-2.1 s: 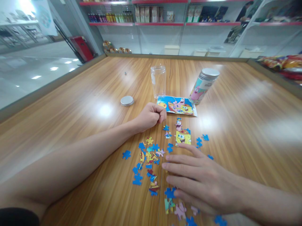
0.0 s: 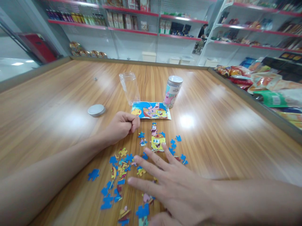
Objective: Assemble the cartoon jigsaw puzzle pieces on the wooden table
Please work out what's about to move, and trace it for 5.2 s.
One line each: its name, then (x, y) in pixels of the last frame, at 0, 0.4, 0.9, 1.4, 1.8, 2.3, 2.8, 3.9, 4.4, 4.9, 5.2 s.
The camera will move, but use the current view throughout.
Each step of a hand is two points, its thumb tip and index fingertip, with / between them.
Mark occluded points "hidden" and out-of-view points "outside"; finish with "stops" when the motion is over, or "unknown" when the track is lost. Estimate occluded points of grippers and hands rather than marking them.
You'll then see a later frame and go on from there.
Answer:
right hand: outside/(127, 181) outside/(127, 181) (182, 175)/(172, 172) (171, 153)/(162, 161) (167, 161)/(161, 167) (164, 158)/(160, 163) (167, 155)/(161, 162) (176, 182)/(188, 186) (181, 208)/(191, 208) (176, 213)/(187, 213) (174, 201)/(187, 203)

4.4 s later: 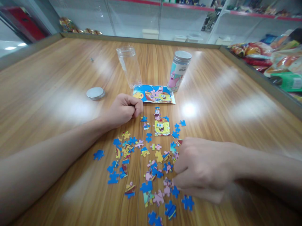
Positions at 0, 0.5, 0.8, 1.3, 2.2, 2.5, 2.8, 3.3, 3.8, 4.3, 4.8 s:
blue and pink puzzle piece: hidden hidden hidden hidden hidden hidden hidden hidden (159, 169) (171, 110) (166, 115)
left hand: (133, 115)/(134, 118) (133, 115)/(134, 118) (133, 114)/(134, 118) (132, 115)/(134, 118) (133, 115)/(134, 118) (133, 114)/(134, 118) (133, 115)/(134, 118) (134, 115)/(135, 118) (134, 114)/(134, 119) (152, 126)/(165, 127) (152, 127)/(166, 128)
right hand: (184, 186)/(193, 185) (179, 190)/(189, 190) (177, 179)/(190, 181) (178, 184)/(177, 181) (181, 177)/(176, 179) (184, 181)/(181, 181) (186, 181)/(180, 179) (185, 179)/(182, 180) (179, 167)/(164, 173) (172, 108)/(171, 107) (166, 113)/(165, 112)

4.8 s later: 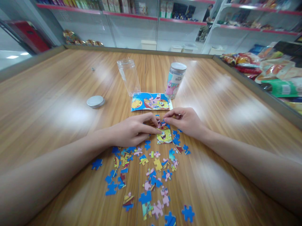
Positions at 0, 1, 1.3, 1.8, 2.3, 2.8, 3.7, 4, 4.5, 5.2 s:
blue and pink puzzle piece: (164, 122) (169, 122) (173, 119) stops
blue puzzle piece with pink edge: (159, 183) (159, 183) (159, 183) (159, 183) (158, 179) (170, 122) (165, 127) (166, 126) (167, 126) (172, 124)
right hand: (164, 119)/(164, 119) (172, 120)/(166, 120) (175, 117)/(170, 117) (170, 133)/(165, 133) (159, 189)/(155, 179) (167, 121)/(171, 122) (169, 128)/(168, 127) (169, 126)/(164, 125) (168, 130)/(165, 126) (157, 170)/(158, 162)

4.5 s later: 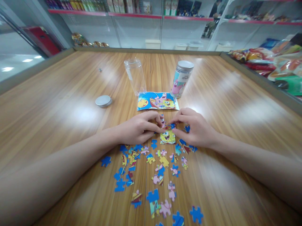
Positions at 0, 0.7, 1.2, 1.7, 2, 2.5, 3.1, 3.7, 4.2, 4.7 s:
left hand: (157, 131)/(168, 134) (156, 129)/(165, 133) (157, 129)/(166, 133) (157, 129)/(166, 133) (156, 129)/(165, 133) (156, 129)/(165, 133) (158, 129)/(167, 134) (152, 118)/(160, 123) (148, 117)/(155, 123) (150, 120)/(157, 129)
right hand: (174, 129)/(171, 125) (164, 169)/(165, 161) (163, 182)/(168, 172) (165, 182)/(167, 175) (168, 173)/(167, 172) (169, 158)/(163, 159) (168, 208)/(173, 195) (176, 164)/(176, 168) (181, 141)/(180, 141) (183, 136)/(181, 135)

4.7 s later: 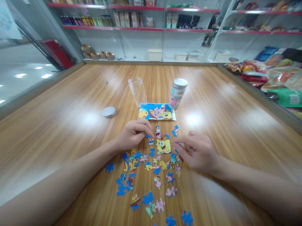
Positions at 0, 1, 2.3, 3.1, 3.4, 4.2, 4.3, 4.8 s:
left hand: (148, 131)/(155, 139) (151, 139)/(161, 142) (151, 136)/(161, 140) (144, 126)/(152, 130) (135, 127)/(132, 130) (137, 134)/(137, 138) (138, 136)/(139, 140) (145, 156)/(150, 154)
right hand: (177, 146)/(175, 145) (181, 176)/(176, 166) (176, 151)/(173, 150) (180, 138)/(177, 138) (178, 138)/(175, 137) (178, 131)/(176, 132) stops

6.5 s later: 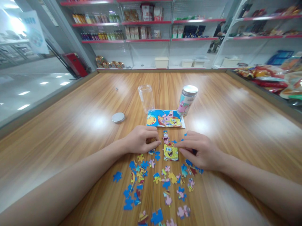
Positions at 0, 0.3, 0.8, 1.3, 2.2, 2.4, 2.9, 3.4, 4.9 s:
blue, red and pink puzzle piece: (166, 184) (166, 184) (166, 184) (166, 184) (168, 181) (168, 183) (172, 144) (167, 133) (168, 133)
left hand: (160, 142)/(155, 145) (159, 139)/(153, 143) (161, 147)/(166, 143) (161, 146)/(167, 144) (166, 150)/(165, 144) (166, 151)/(166, 145) (166, 151)/(165, 145) (166, 151)/(166, 145) (164, 149)/(167, 145)
right hand: (182, 150)/(176, 149) (180, 152)/(175, 153) (179, 151)/(174, 151) (179, 157)/(175, 157) (170, 185)/(171, 181) (171, 185)/(169, 183) (175, 144)/(175, 144) (170, 132)/(170, 132) (174, 136)/(169, 136)

